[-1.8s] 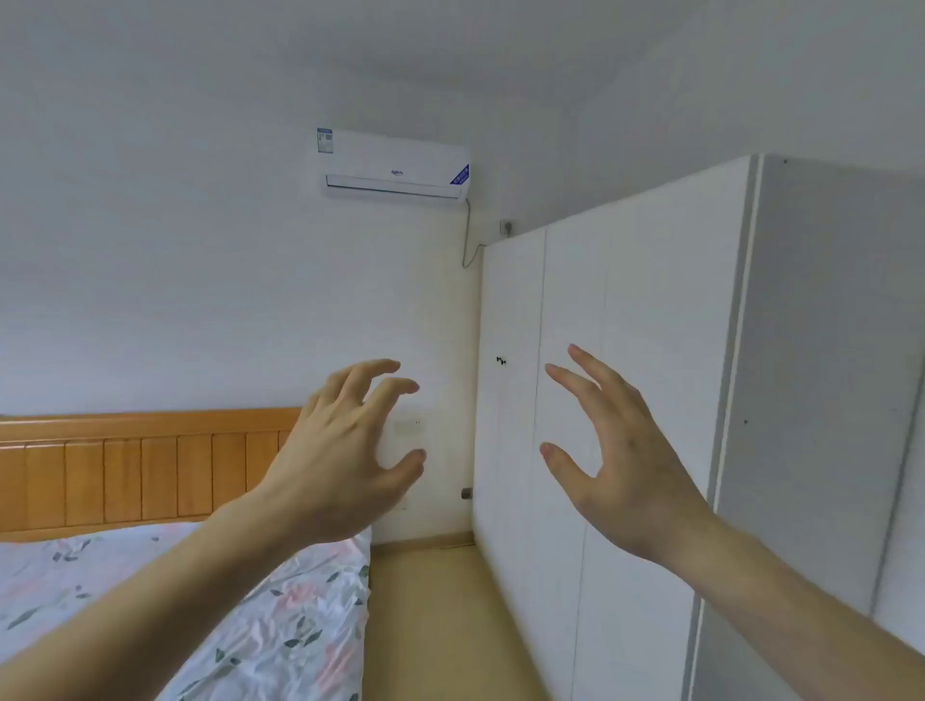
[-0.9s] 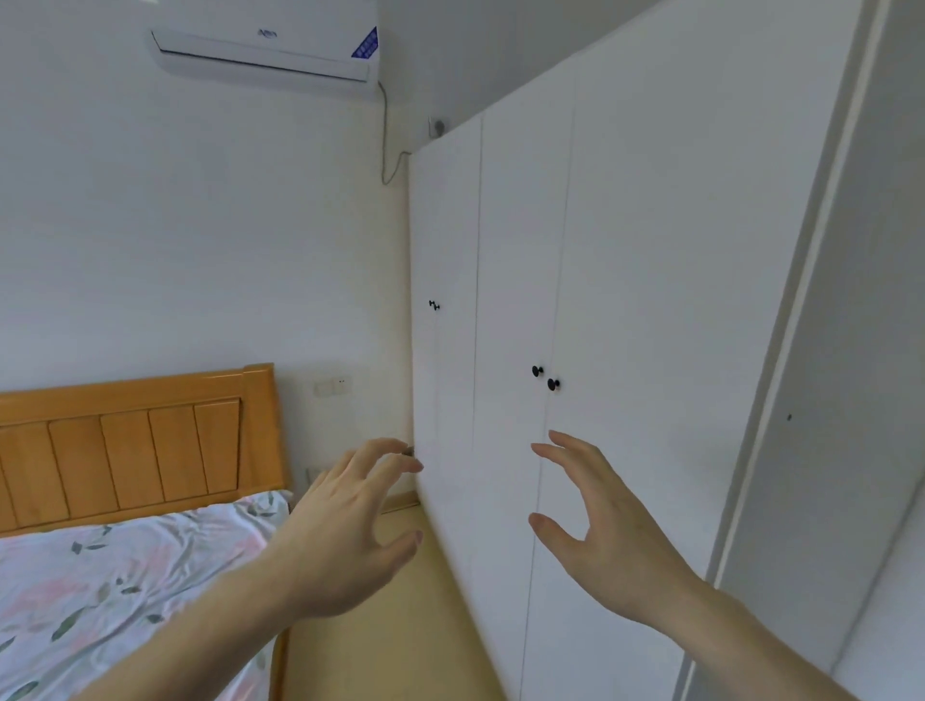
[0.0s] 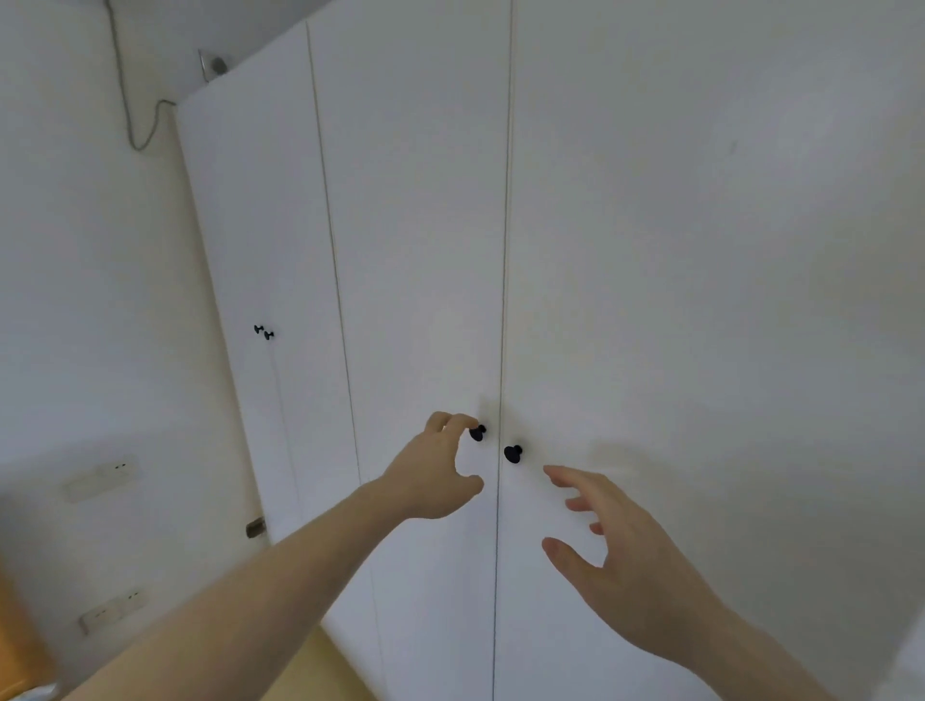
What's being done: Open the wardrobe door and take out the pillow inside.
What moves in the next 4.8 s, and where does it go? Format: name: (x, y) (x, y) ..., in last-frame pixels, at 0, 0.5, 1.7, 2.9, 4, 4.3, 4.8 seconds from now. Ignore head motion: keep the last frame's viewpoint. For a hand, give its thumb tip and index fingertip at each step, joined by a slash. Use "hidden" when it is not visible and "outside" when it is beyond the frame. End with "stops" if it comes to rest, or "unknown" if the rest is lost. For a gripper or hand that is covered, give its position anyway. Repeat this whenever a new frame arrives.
white wardrobe door with black knob: (422, 340) (421, 335) (285, 427) (255, 440) stops
white wardrobe door with black knob: (715, 354) (715, 354) (715, 354) (609, 523) outside outside outside
left hand: (476, 479)/(474, 425) (475, 459)/(486, 427) (230, 481)/(213, 497) (249, 540)/(250, 522) (323, 662)/(342, 636) (365, 671)/(381, 648) (386, 631)/(398, 615)
right hand: (551, 541)/(550, 472) (525, 516)/(522, 464) (389, 548)/(380, 507) (428, 600)/(445, 577) outside outside (492, 696)/(523, 663)

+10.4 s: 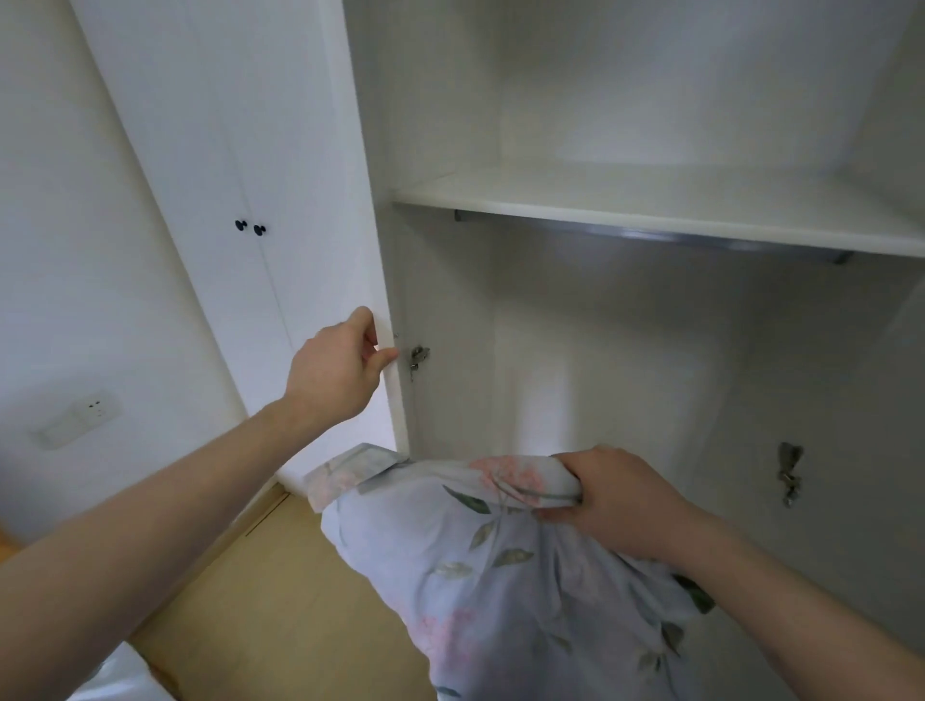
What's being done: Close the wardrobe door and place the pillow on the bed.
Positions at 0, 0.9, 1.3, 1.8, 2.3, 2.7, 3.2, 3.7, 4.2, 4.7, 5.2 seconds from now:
white wardrobe door with black knob: (373, 267) (458, 226) (467, 225) (473, 221) (486, 216) stops
white wardrobe door with black knob: (860, 520) (860, 520) (860, 520) (860, 520) (860, 520) (860, 520) (860, 520) (860, 520) outside (906, 273) (747, 261)
floral pillow: (513, 578) (592, 518) (590, 512) (606, 501) (606, 507) (600, 547) outside outside outside outside (421, 553)
left hand: (397, 343)/(372, 345) (524, 302)/(532, 299) (547, 294)/(542, 289) (551, 304)/(559, 284) (596, 348)/(581, 311) (572, 524)/(577, 461) (604, 612)/(605, 584) outside/(638, 672) (670, 697)/(623, 593) (523, 592)/(490, 559) (419, 465)/(402, 438)
right hand: (531, 507)/(537, 482) (606, 463)/(615, 443) (607, 455)/(619, 438) (622, 446)/(633, 434) (625, 453)/(629, 433) (617, 485)/(624, 471) (750, 664)/(679, 518) outside outside (782, 397)/(778, 342) (622, 317)/(589, 247)

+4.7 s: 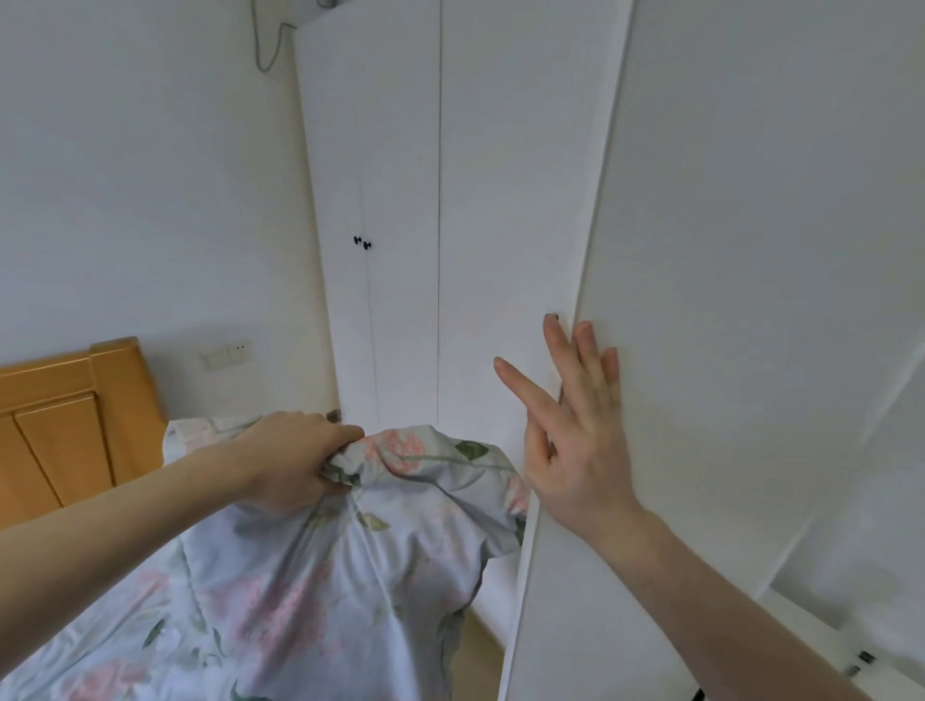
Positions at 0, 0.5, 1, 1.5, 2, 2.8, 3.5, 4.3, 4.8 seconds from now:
white wardrobe door with black knob: (723, 347) (657, 325) (657, 307) (659, 303) (650, 317) (536, 388) hidden hidden hidden
floral pillow: (340, 564) (327, 456) (360, 411) (410, 402) (407, 412) (272, 486) outside hidden hidden
left hand: (355, 484)/(347, 459) (348, 403)/(348, 385) (375, 367)/(376, 355) (421, 363)/(419, 353) (415, 374)/(411, 363) (280, 448)/(291, 428) (217, 682)/(198, 652) unknown
right hand: (555, 405)/(509, 350) (535, 345)/(507, 285) (542, 347)/(530, 290) (554, 337)/(543, 286) (560, 325)/(555, 283) (338, 446)/(330, 405) (278, 621)/(258, 602) unknown

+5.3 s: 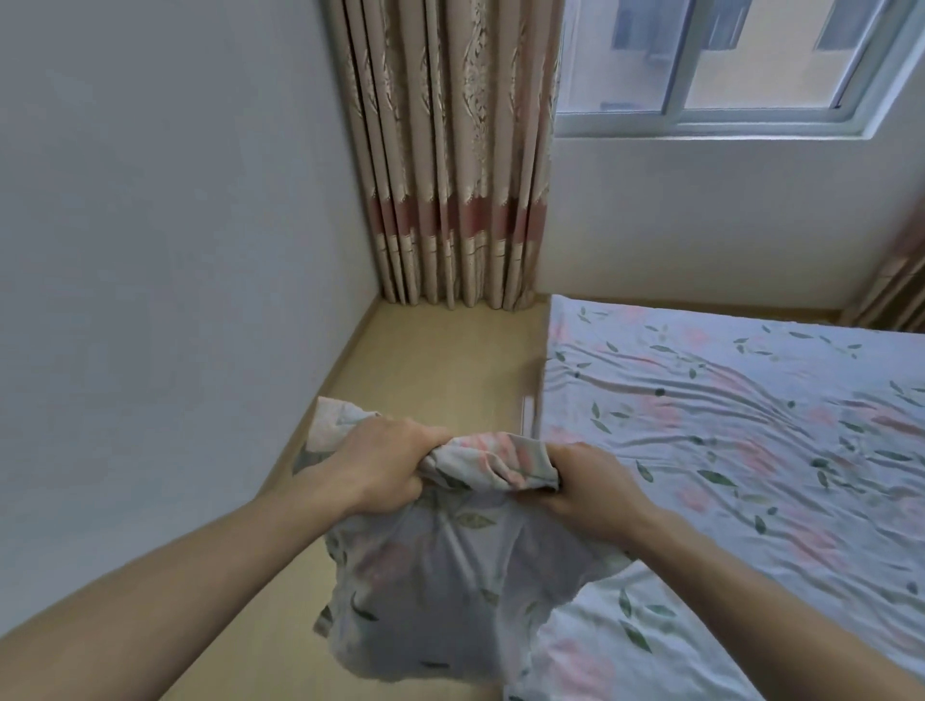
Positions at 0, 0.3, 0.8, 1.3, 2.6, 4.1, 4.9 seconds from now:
floral pillow: (448, 549) (384, 426) (388, 313) (491, 246) (564, 167) (647, 145) (751, 136)
left hand: (417, 474)/(425, 464) (367, 373)/(374, 366) (391, 274)/(398, 269) (465, 214)/(473, 181) (541, 197)/(542, 180) (668, 121)/(682, 119) (790, 113)/(792, 113)
right hand: (513, 493)/(517, 472) (418, 400)/(430, 349) (418, 293)/(422, 286) (502, 214)/(506, 213) (585, 126)/(593, 133) (675, 128)/(681, 129) (767, 132)/(799, 135)

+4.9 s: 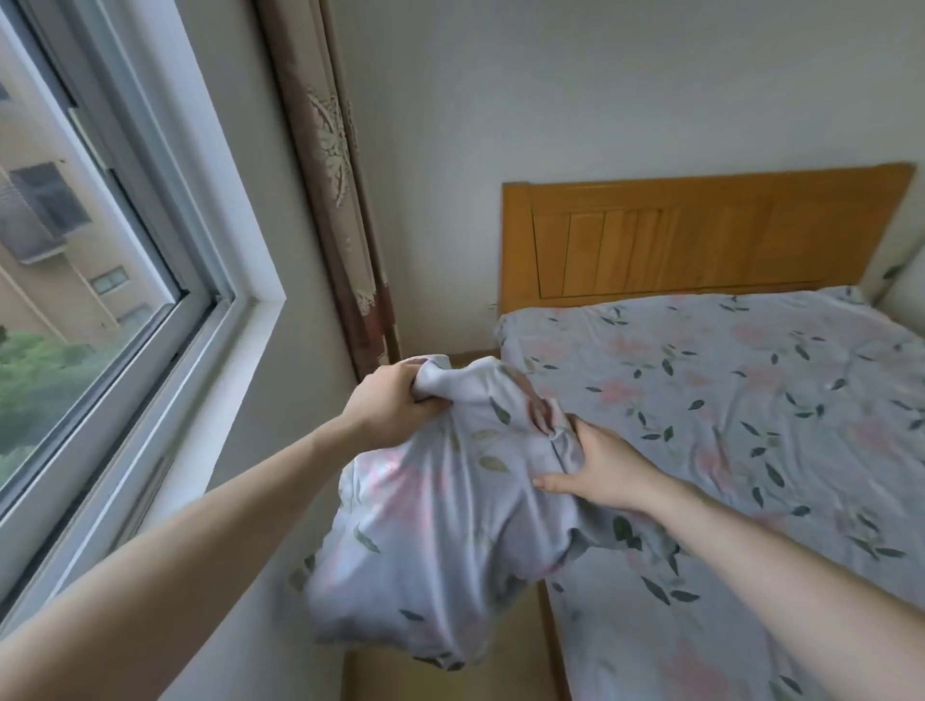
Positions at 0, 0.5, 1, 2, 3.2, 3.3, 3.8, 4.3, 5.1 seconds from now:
floral pillow: (448, 513) (456, 379) (493, 296) (538, 241) (597, 295) (593, 310) (586, 328) (602, 300) (611, 316)
left hand: (443, 398)/(442, 395) (456, 303)/(446, 302) (499, 242)/(493, 238) (550, 212)/(555, 213) (604, 275)/(605, 270) (587, 296)/(587, 291) (565, 319)/(561, 315) (584, 288)/(589, 287) (570, 323)/(583, 314)
right hand: (529, 480)/(541, 412) (517, 358)/(532, 327) (544, 284)/(550, 277) (574, 242)/(578, 238) (623, 305)/(644, 303) (612, 322)/(634, 323) (590, 332)/(608, 351) (614, 310)/(623, 307) (583, 332)/(607, 332)

